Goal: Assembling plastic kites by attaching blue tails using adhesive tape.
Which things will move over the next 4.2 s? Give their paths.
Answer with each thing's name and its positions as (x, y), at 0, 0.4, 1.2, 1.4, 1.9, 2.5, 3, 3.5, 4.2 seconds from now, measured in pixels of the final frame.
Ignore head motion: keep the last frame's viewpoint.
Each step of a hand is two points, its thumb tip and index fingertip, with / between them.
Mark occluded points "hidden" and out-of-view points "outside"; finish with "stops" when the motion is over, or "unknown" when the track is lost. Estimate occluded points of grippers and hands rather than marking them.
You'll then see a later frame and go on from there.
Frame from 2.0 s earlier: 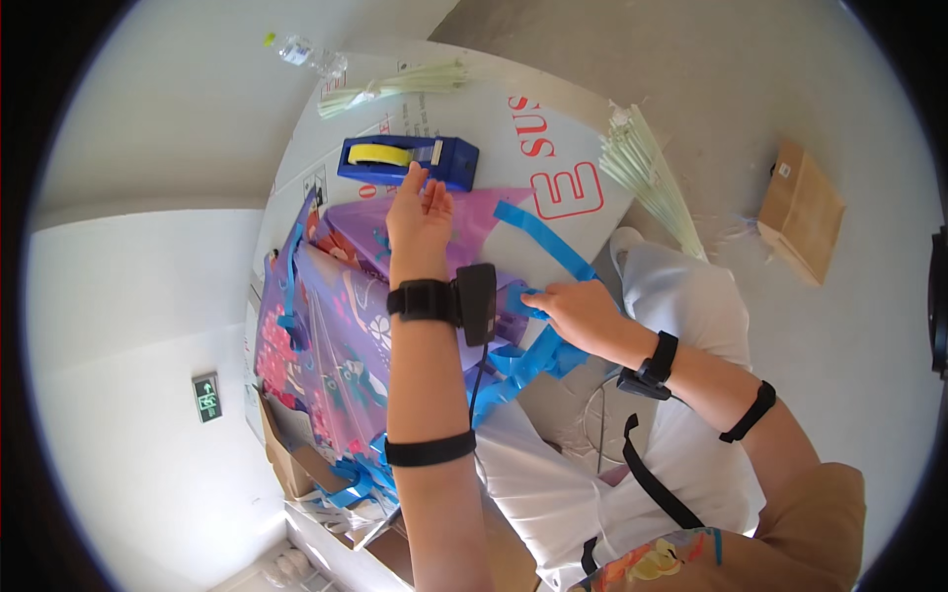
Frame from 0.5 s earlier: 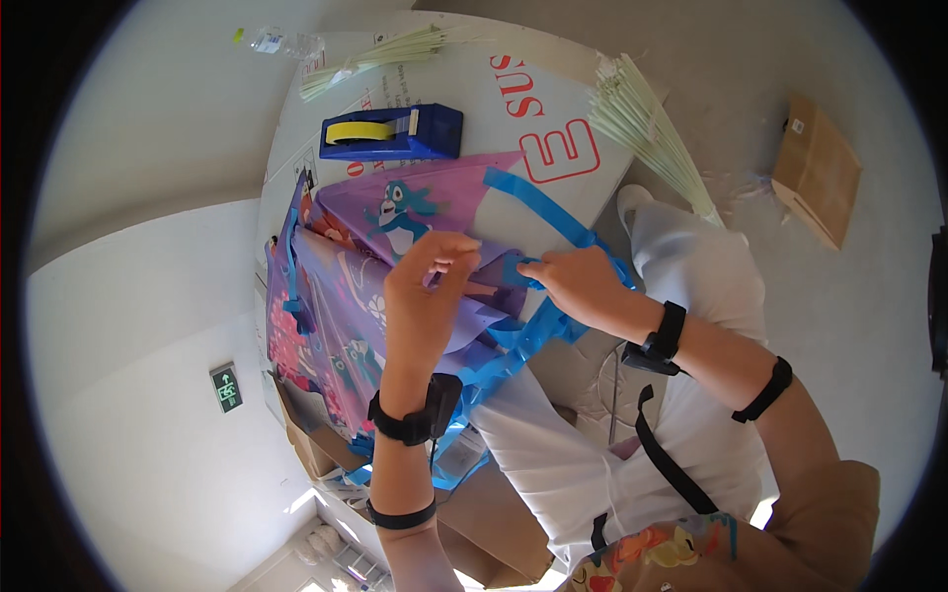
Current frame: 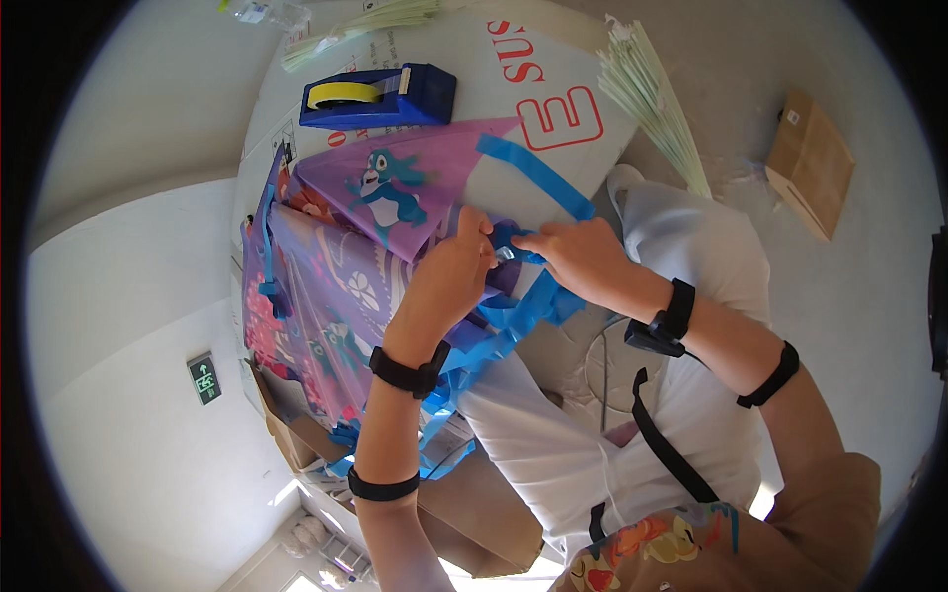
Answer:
blue plastic ribbon tail: (511, 323) (511, 323) (511, 323) (511, 323) (511, 323) (554, 310) (535, 344) (540, 342) (532, 299)
left hand: (486, 257)/(482, 227) (483, 238)/(489, 212) (495, 217)/(490, 203) (481, 215)/(475, 190) (515, 282)/(505, 235) (562, 306)/(550, 298) (516, 332)/(531, 331) (519, 327)/(532, 328) (571, 355)/(571, 334)
right hand: (544, 254)/(520, 245) (543, 259)/(522, 248) (542, 256)/(521, 244) (542, 251)/(520, 239) (556, 256)/(539, 235) (557, 315)/(528, 255) (544, 332)/(547, 322) (543, 334)/(540, 322) (552, 262)/(554, 255)

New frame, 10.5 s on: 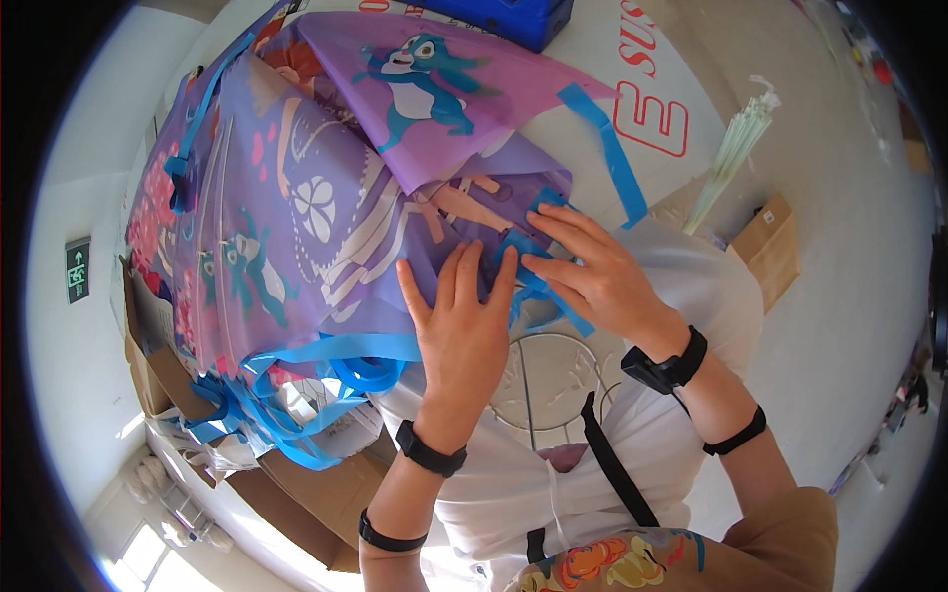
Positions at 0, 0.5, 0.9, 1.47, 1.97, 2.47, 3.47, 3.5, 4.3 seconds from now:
blue plastic ribbon tail: (524, 255) (518, 233) (494, 263) (500, 269) (499, 260) (499, 270) (506, 285) (506, 287) (524, 273)
left hand: (490, 302)/(505, 255) (534, 23)/(520, 25) outside outside/(520, 9) (561, 168)/(557, 151) (467, 267)/(472, 225) (482, 234)/(493, 201) (481, 235)/(490, 199) (487, 291)/(492, 235)
right hand: (549, 276)/(531, 261) (529, 276)/(529, 268) (514, 278)/(508, 267) (504, 279)/(505, 268) (517, 282)/(515, 269) (530, 279)/(517, 262) (528, 280)/(519, 264) (527, 279)/(519, 263) (602, 212)/(596, 194)

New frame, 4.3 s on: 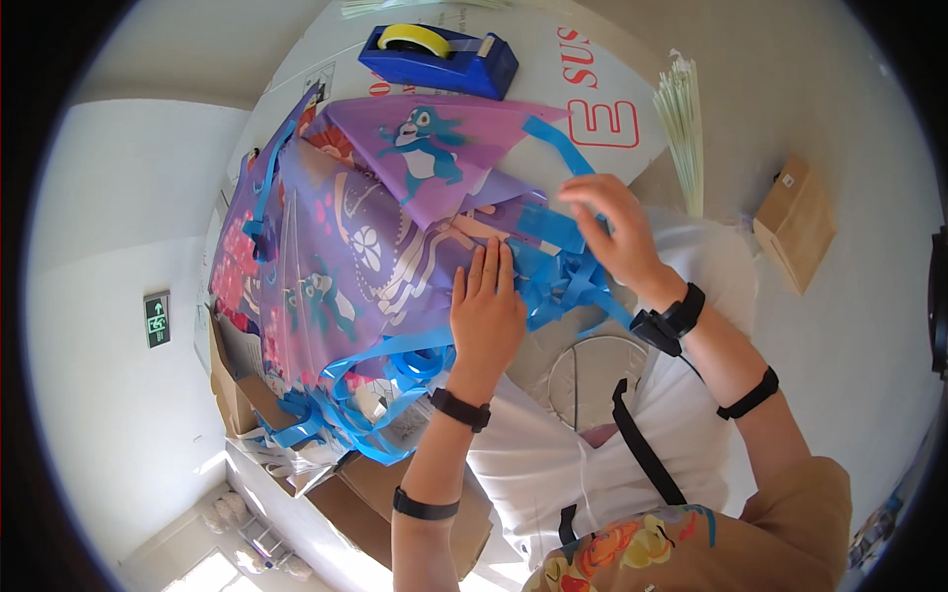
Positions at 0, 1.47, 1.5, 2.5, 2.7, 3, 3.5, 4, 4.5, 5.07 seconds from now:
purple princess kite with blue tails: (370, 244) (364, 233) (364, 231) (391, 152) (400, 135) (400, 135) (426, 134) (412, 154) (457, 140) (434, 166)
purple princess kite with blue tails: hidden hidden hidden (311, 302) (322, 293) (338, 279) (328, 280) (316, 287) (317, 287) (359, 261)
left hand: (509, 293)/(505, 248) (424, 449)/(400, 431) (424, 450)/(401, 432) (431, 172)/(419, 137) (424, 257)/(362, 225) (415, 285)/(366, 255) (427, 247)/(406, 215) (337, 353)/(323, 337) (424, 279)/(392, 240) (302, 330)/(305, 314)
right hand: (574, 211)/(563, 198) (374, 338)/(353, 325) (374, 334)/(356, 323) (546, 50)/(548, 38) (557, 107)/(566, 83) (511, 180)/(509, 123) (411, 206)/(412, 152) (398, 227)/(370, 206) (445, 135)/(467, 89) (447, 152)/(472, 103)

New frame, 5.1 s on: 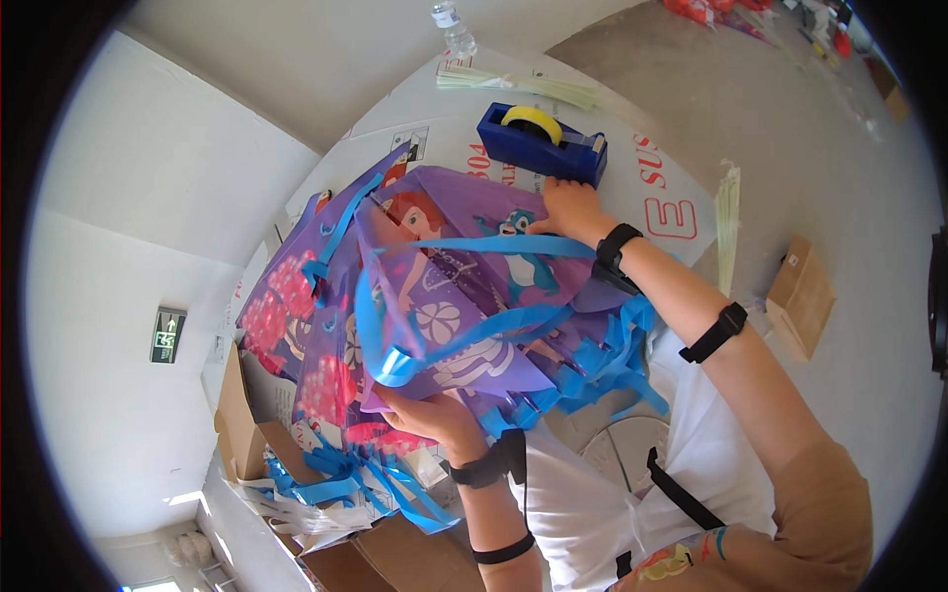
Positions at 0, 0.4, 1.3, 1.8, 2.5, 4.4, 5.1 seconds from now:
purple princess kite with blue tails: (511, 244) (523, 241) (480, 300) (485, 315) (471, 324) hidden (325, 485)
purple princess kite with blue tails: (452, 318) (427, 318) (418, 375) (428, 367) (417, 375) hidden outside
left hand: (382, 377)/(382, 363) (540, 296)/(522, 256) (585, 365)/(584, 330) (485, 383)/(486, 359) (526, 371)/(525, 354) unknown
right hand: (529, 233)/(552, 192) (517, 226)/(523, 223) (486, 326)/(499, 282) (523, 293)/(515, 274) (486, 344)/(511, 318) unknown

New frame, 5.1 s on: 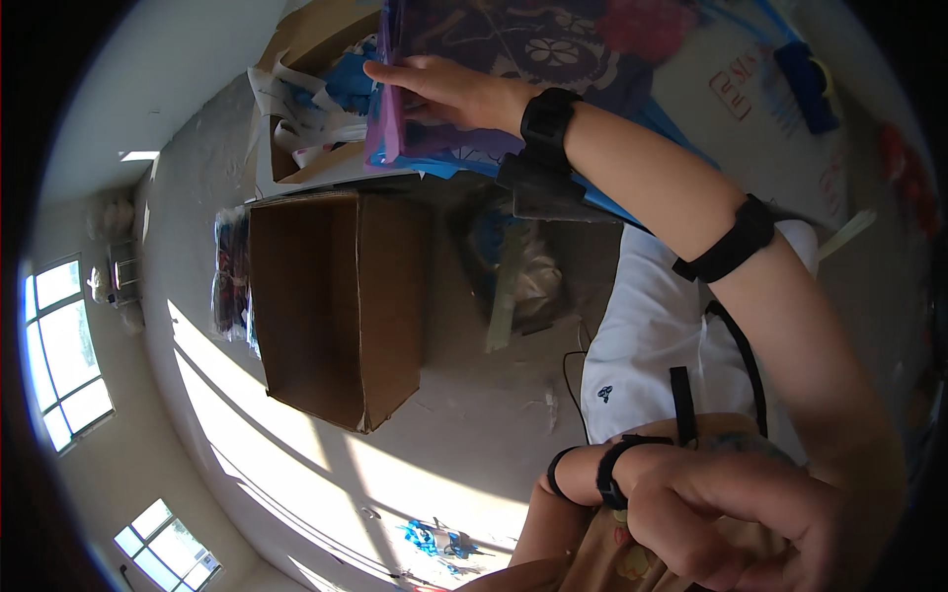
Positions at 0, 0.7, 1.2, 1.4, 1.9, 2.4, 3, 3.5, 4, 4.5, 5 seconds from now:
purple princess kite with blue tails: (518, 67) (503, 67) (498, 68) (497, 64) (490, 68) (527, 68) (868, 214) (912, 292) (807, 169) (836, 196) (911, 214)
purple princess kite with blue tails: (511, 81) (577, 36) (586, 40) (621, 40) (601, 48) (864, 127) stops
left hand: (727, 582)/outside (366, 123)/(338, 132) (361, 111)/(348, 118) (341, 100)/(328, 87) (334, 111)/(319, 107) (382, 66)/(387, 74) (914, 312)/(902, 295) (828, 141)/(857, 129) (754, 58)/(735, 76) unknown
right hand: (365, 75)/(381, 84) (762, 277)/(749, 260) (752, 313)/(745, 295) (738, 292)/(731, 275) (746, 319)/(745, 301) (742, 305)/(750, 271) (905, 341)/(920, 305) unknown

